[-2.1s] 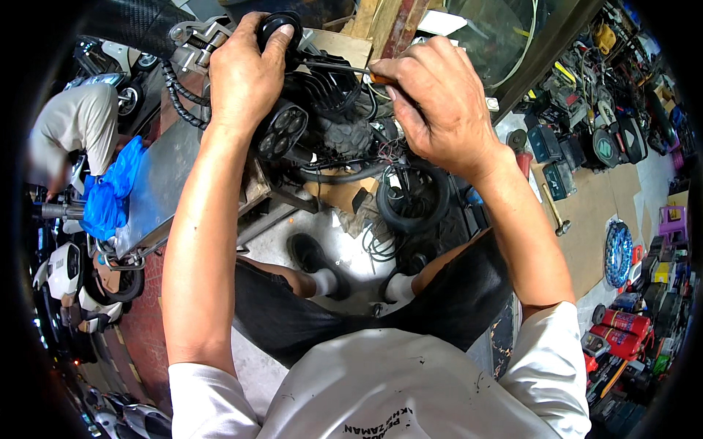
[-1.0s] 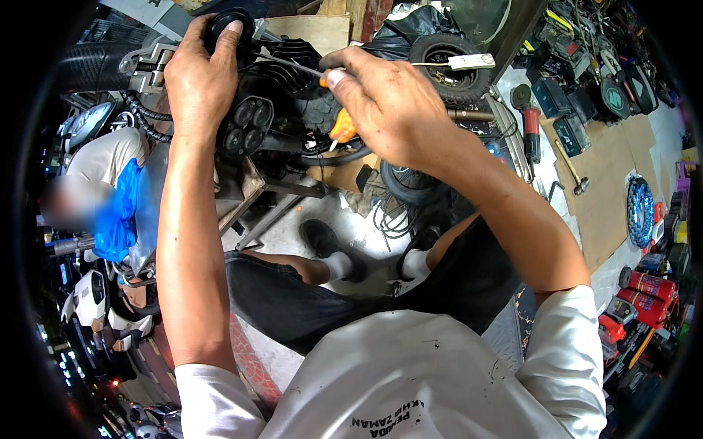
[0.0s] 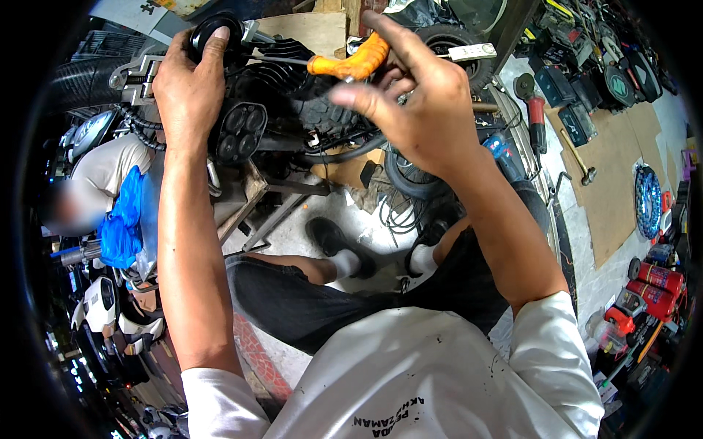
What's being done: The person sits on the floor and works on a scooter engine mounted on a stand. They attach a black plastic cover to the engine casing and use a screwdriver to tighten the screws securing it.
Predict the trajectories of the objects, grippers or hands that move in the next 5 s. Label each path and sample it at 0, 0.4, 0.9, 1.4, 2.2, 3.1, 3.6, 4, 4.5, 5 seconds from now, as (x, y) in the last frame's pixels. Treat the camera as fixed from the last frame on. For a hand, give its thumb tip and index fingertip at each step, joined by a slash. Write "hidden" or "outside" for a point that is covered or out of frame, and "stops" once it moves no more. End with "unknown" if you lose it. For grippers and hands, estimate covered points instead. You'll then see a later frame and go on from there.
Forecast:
orange T-handle hex screwdriver: (326, 66) (327, 81) (322, 68) (328, 58) (304, 85) (300, 82) (307, 67) (331, 59) (326, 65) (326, 53)
round black disc horn: (216, 36) (220, 36) (226, 34) (225, 35) (218, 65) stops
left hand: (224, 30)/(205, 32) (227, 33)/(206, 31) (236, 27)/(220, 33) (228, 24)/(213, 32) (299, 154)/(301, 138) (267, 66)/(310, 53) (253, 70)/(322, 59) (253, 66)/(272, 53) (264, 65)/(281, 58) (260, 63)/(274, 58)
right hand: (351, 67)/(371, 37) (350, 78)/(336, 95) (344, 37)/(357, 75) (350, 74)/(372, 46) (324, 70)/(311, 129) (322, 60)/(310, 110) (302, 121)/(325, 56) (366, 27)/(374, 40) (347, 55)/(348, 96) (360, 18)/(373, 72)

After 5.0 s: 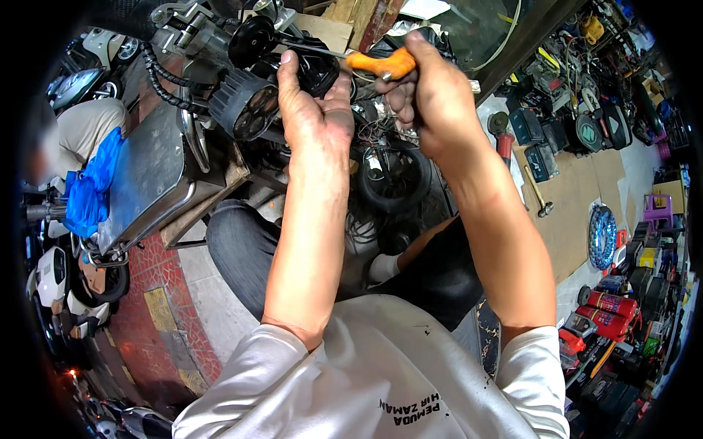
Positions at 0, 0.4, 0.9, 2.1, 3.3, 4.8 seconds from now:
orange T-handle hex screwdriver: (359, 61) (365, 65) (365, 69) (382, 69) hidden (385, 55)
round black disc horn: (250, 41) (250, 41) (250, 41) (250, 41) (250, 41) (263, 17)
left hand: (287, 53)/(297, 51) (292, 53)/(299, 52) (293, 54)/(303, 56) (302, 56)/(319, 58) (300, 66)/(311, 55) (302, 56)/(320, 50)
right hand: (399, 41)/(392, 88) (399, 86)/(419, 56) (396, 70)/(390, 93) (405, 47)/(383, 99) (261, 64)/(284, 6) (241, 36)/(294, 2)

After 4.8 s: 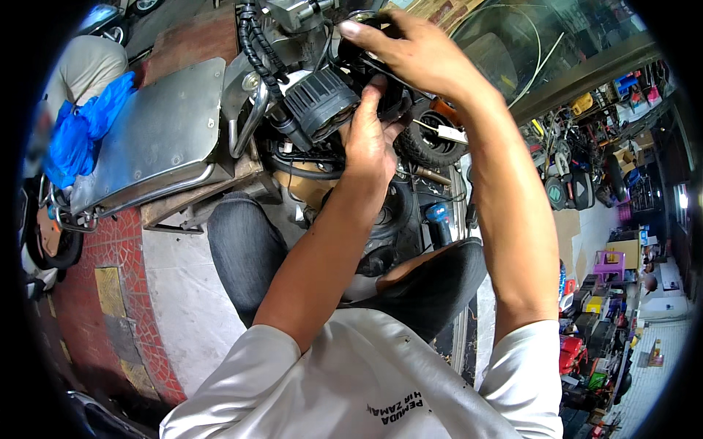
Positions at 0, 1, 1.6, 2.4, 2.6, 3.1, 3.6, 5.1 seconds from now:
orange T-handle hex screwdriver: (437, 105) (416, 101) (402, 85) (422, 113) (412, 115) (414, 111) (408, 97) (415, 112)
round black disc horn: (368, 33) (358, 49) stops
left hand: (370, 79)/(379, 78) (366, 76)/(370, 76) (375, 75)/(375, 72) (369, 75)/(379, 74) (371, 75)/(379, 76) (376, 77)/(375, 74) (377, 82)/(366, 77) (378, 89)/(335, 74)
right hand: (345, 40)/(384, 28) (438, 109)/(416, 118) (433, 133)/(432, 123) (423, 136)/(424, 103) (432, 138)/(422, 96) (432, 125)/(423, 97) (415, 131)/(414, 113) (406, 123)/(413, 135)

